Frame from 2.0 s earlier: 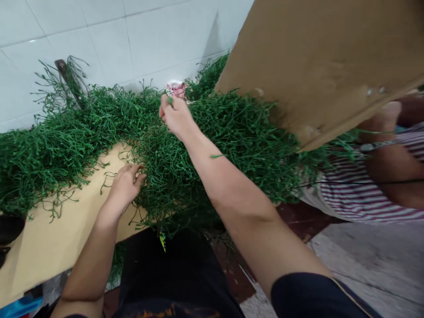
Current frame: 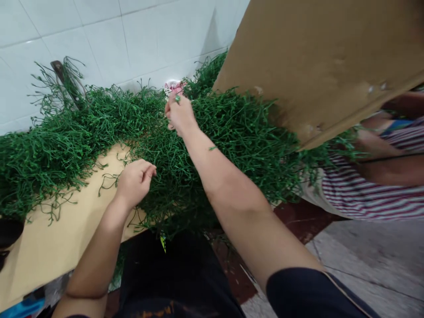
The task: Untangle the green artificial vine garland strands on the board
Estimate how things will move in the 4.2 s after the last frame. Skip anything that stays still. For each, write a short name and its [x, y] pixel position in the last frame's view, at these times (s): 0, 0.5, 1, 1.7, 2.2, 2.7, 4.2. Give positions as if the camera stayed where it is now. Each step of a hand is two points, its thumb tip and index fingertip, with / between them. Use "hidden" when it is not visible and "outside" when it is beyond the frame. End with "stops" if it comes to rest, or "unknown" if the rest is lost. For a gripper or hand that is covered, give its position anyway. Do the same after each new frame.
small bunch of green artificial vine stems: [176, 102] [159, 115] [168, 111] [148, 148] [135, 141] [160, 133] [99, 177]
left hand: [155, 173]/[156, 181] [147, 151]/[139, 141] [161, 161]/[162, 163] outside [179, 192]/[176, 170] [158, 117]/[155, 118] [104, 186]/[94, 167]
right hand: [169, 87]/[162, 109] [148, 96]/[149, 121] [161, 96]/[153, 117] [131, 134]/[139, 145] [127, 110]/[132, 133] [148, 120]/[158, 142] [95, 177]/[104, 180]

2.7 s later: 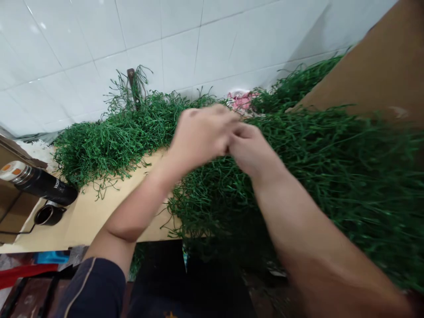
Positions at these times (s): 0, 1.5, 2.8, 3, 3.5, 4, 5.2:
small bunch of green artificial vine stems: [229, 140] [149, 169] [141, 171] [142, 169] [143, 172] [153, 171] [223, 180]
left hand: [234, 122]/[232, 122] [152, 179]/[146, 159] [137, 172]/[141, 170] [137, 172]/[139, 164] [131, 161]/[130, 169] [140, 146]/[142, 156] [154, 149]/[157, 153]
right hand: [217, 124]/[223, 149] [146, 169]/[154, 173] [149, 165]/[154, 151] [148, 167]/[150, 170] [149, 176]/[159, 183] [158, 182]/[177, 192] [235, 171]/[224, 181]

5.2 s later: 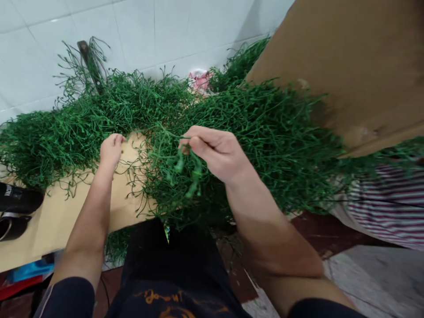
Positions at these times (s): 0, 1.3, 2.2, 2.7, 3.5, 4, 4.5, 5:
small bunch of green artificial vine stems: [182, 155] [149, 151] [160, 148] [154, 150] [166, 148] [156, 154] [156, 152] [167, 150]
left hand: [121, 137]/[125, 141] [144, 147]/[147, 149] [158, 149]/[160, 149] [145, 142]/[151, 143] [158, 141]/[156, 153] [145, 143]/[147, 158] [127, 134]/[129, 149] [170, 152]/[165, 165]
right hand: [189, 144]/[183, 156] [154, 150]/[166, 157] [161, 151]/[168, 160] [158, 152]/[171, 160] [168, 142]/[183, 150] [158, 151]/[173, 158] [159, 159]/[177, 169] [165, 143]/[178, 153]

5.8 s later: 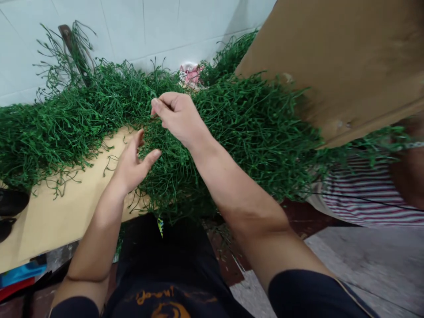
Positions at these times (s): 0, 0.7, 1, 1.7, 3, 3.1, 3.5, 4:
small bunch of green artificial vine stems: [158, 115] [142, 140] [140, 140] [136, 139] [146, 135] [144, 134] [176, 106] [158, 124]
left hand: [159, 151]/[148, 130] [145, 140]/[147, 155] [133, 144]/[137, 152] [126, 146]/[131, 163] [142, 147]/[143, 159] [140, 146]/[141, 158] [145, 161]/[147, 172] [150, 153]/[149, 158]
right hand: [144, 98]/[152, 118] [136, 133]/[151, 142] [139, 124]/[160, 138] [136, 123]/[150, 130] [146, 120]/[154, 131] [142, 121]/[147, 130] [172, 77]/[174, 98] [151, 104]/[165, 118]

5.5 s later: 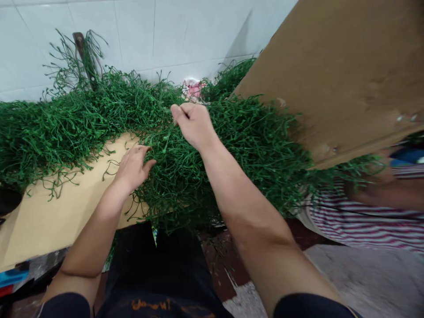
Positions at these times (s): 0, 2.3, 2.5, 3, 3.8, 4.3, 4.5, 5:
small bunch of green artificial vine stems: [174, 125] [149, 112] [146, 141] [127, 162] [126, 150] [172, 130] [147, 124] [139, 137]
left hand: [151, 159]/[151, 153] [169, 148]/[168, 149] [144, 145]/[146, 157] [132, 163]/[134, 170] [128, 155]/[129, 157] [146, 176]/[146, 188] [148, 164]/[142, 157] [147, 148]/[147, 162]
right hand: [173, 103]/[183, 123] [142, 98]/[146, 113] unknown

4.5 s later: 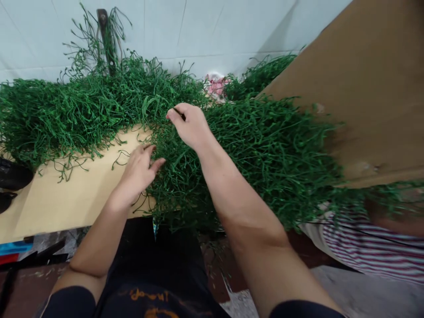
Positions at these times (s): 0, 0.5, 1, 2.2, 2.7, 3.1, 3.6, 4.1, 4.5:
small bunch of green artificial vine stems: [166, 115] [156, 128] [150, 125] [137, 130] [152, 136] [143, 133] [142, 135] stops
left hand: [161, 158]/[156, 150] [163, 140]/[161, 155] [157, 140]/[151, 160] [131, 138]/[127, 157] [156, 147]/[151, 167] [145, 143]/[142, 164] [146, 151]/[142, 168] [152, 154]/[143, 173] [134, 153]/[127, 174]
right hand: [170, 110]/[172, 122] [155, 124]/[160, 134] [149, 108]/[154, 120] [140, 130]/[149, 134] [150, 116]/[156, 117] [137, 113]/[143, 114] [135, 116]/[140, 117] [141, 114]/[144, 115] [152, 122]/[153, 121]

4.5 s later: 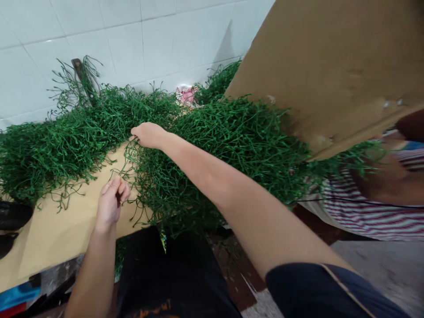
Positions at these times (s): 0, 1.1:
small bunch of green artificial vine stems: [129, 155] [155, 121]
left hand: [120, 173]/[118, 192] [101, 166]/[95, 188]
right hand: [135, 141]/[136, 140] [148, 111]/[155, 121]

